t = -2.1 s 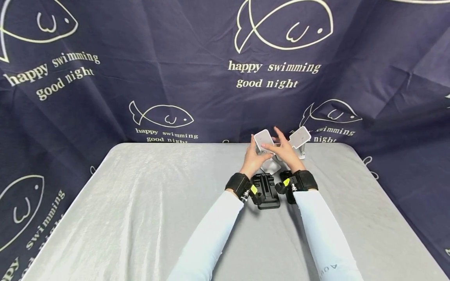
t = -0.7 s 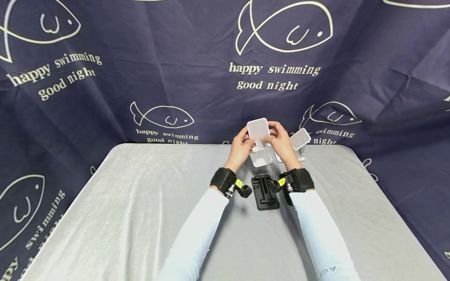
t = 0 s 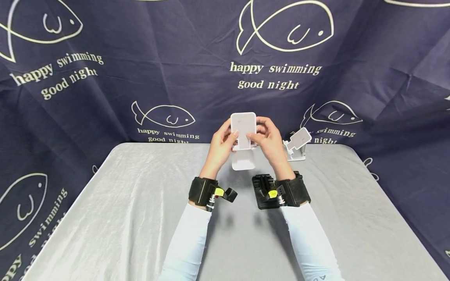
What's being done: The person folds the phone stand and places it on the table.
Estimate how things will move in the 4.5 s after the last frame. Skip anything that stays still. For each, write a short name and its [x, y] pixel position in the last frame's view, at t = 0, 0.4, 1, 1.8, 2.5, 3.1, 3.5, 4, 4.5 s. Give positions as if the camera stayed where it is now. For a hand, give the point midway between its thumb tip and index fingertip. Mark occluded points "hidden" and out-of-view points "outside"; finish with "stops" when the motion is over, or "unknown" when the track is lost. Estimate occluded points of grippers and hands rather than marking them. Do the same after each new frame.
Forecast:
white folding phone stand: [243, 141] [237, 151] [237, 155] [235, 154] [233, 156] [236, 156] [235, 157] [235, 157] [238, 163]
left hand: [234, 124] [227, 135] [227, 140] [207, 146] [227, 150] [229, 152] [228, 152] [227, 152] [230, 154]
right hand: [249, 127] [242, 138] [242, 143] [241, 143] [239, 143] [238, 141] [231, 150] [230, 150] [234, 149]

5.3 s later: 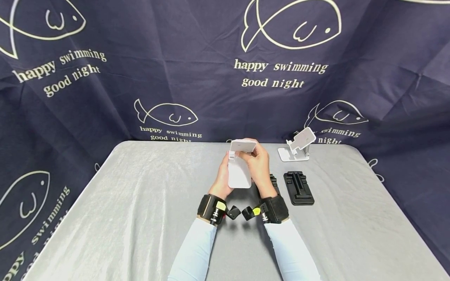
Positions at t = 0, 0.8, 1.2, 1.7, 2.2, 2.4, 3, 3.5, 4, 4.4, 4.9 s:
white folding phone stand: [240, 165] [235, 166] [235, 167] [229, 168] [229, 167] [229, 167] [232, 166] [235, 166] [237, 174] [240, 186] [240, 189]
left hand: [232, 154] [230, 153] [230, 154] [224, 152] [225, 152] [225, 152] [224, 150] [224, 151] [231, 161] [234, 177] [234, 180]
right hand: [237, 146] [231, 145] [231, 149] [224, 167] [226, 174] [226, 174] [239, 152] [240, 159] [242, 164] [243, 178] [244, 182]

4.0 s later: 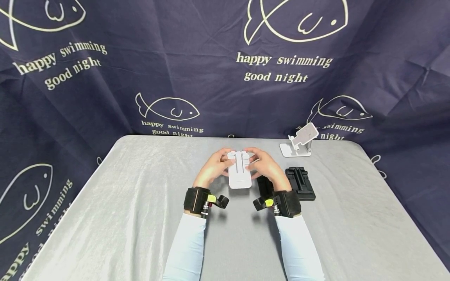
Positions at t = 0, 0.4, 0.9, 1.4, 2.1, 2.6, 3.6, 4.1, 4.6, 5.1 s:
white folding phone stand: [239, 169] [241, 182] [241, 185] [241, 186] [242, 190] stops
white folding phone stand: [300, 140] [300, 140] [300, 140] [300, 140] [300, 140] [300, 140] [291, 131] [260, 138] [244, 155] [241, 155]
left hand: [233, 157] [235, 172] [236, 176] [234, 177] [234, 177] [234, 177] [229, 154] [235, 143] stops
right hand: [244, 160] [244, 174] [245, 177] [246, 177] [256, 160] [319, 123] [298, 122] [264, 124] [244, 140] [238, 143]

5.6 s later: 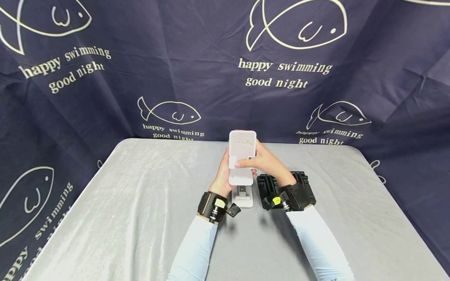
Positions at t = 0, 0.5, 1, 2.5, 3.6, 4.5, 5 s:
white folding phone stand: [242, 158] [243, 159] [242, 162] [242, 165] [237, 173] [233, 165] [232, 164]
right hand: [234, 151] [236, 155] [235, 150] [233, 140] [235, 161] [222, 178] [222, 178]

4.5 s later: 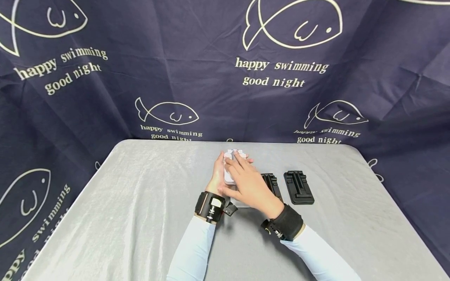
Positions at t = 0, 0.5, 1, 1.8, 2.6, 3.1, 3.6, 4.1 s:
white folding phone stand: [231, 165] [230, 164] [232, 165] [237, 168] [234, 171] [215, 181] [213, 189] [213, 191]
left hand: [233, 153] [231, 153] [231, 151] [230, 151] [227, 164] [207, 175] [202, 184] [201, 184]
right hand: [220, 178] [220, 179] [224, 175] [240, 159] [235, 162] [217, 173] [213, 181] [212, 186]

